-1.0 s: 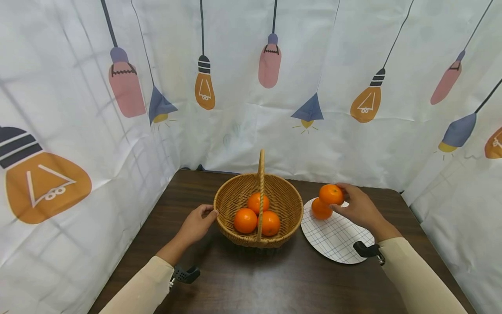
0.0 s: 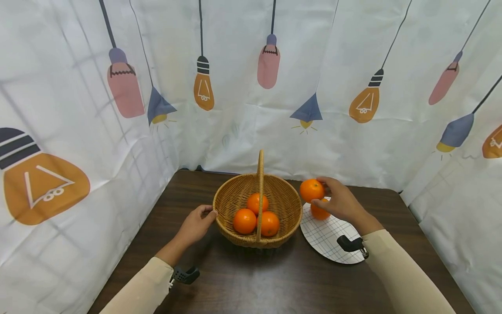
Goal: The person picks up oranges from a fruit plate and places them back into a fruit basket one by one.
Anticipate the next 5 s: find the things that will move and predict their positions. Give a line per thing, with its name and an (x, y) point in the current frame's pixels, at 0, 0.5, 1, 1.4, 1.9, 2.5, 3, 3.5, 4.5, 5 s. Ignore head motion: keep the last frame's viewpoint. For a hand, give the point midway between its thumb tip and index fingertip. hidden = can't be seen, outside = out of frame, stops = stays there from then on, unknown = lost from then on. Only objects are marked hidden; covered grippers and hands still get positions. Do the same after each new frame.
orange: (312, 191) (303, 190) (294, 192) (289, 195) (286, 197) (273, 202) stops
right hand: (308, 192) (298, 192) (288, 194) (284, 195) (280, 198) (281, 199) (286, 200) (299, 198) (318, 204) (318, 207)

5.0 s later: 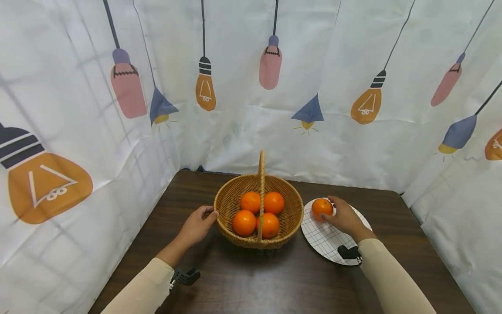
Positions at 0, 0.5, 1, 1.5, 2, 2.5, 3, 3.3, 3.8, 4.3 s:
orange: (322, 209) (322, 210) (323, 209) (322, 205) (320, 199) (318, 195) (313, 192) (308, 192) (299, 193) (292, 198)
right hand: (319, 208) (318, 210) (320, 209) (318, 204) (315, 199) (313, 196) (308, 193) (303, 192) (293, 195) (286, 198)

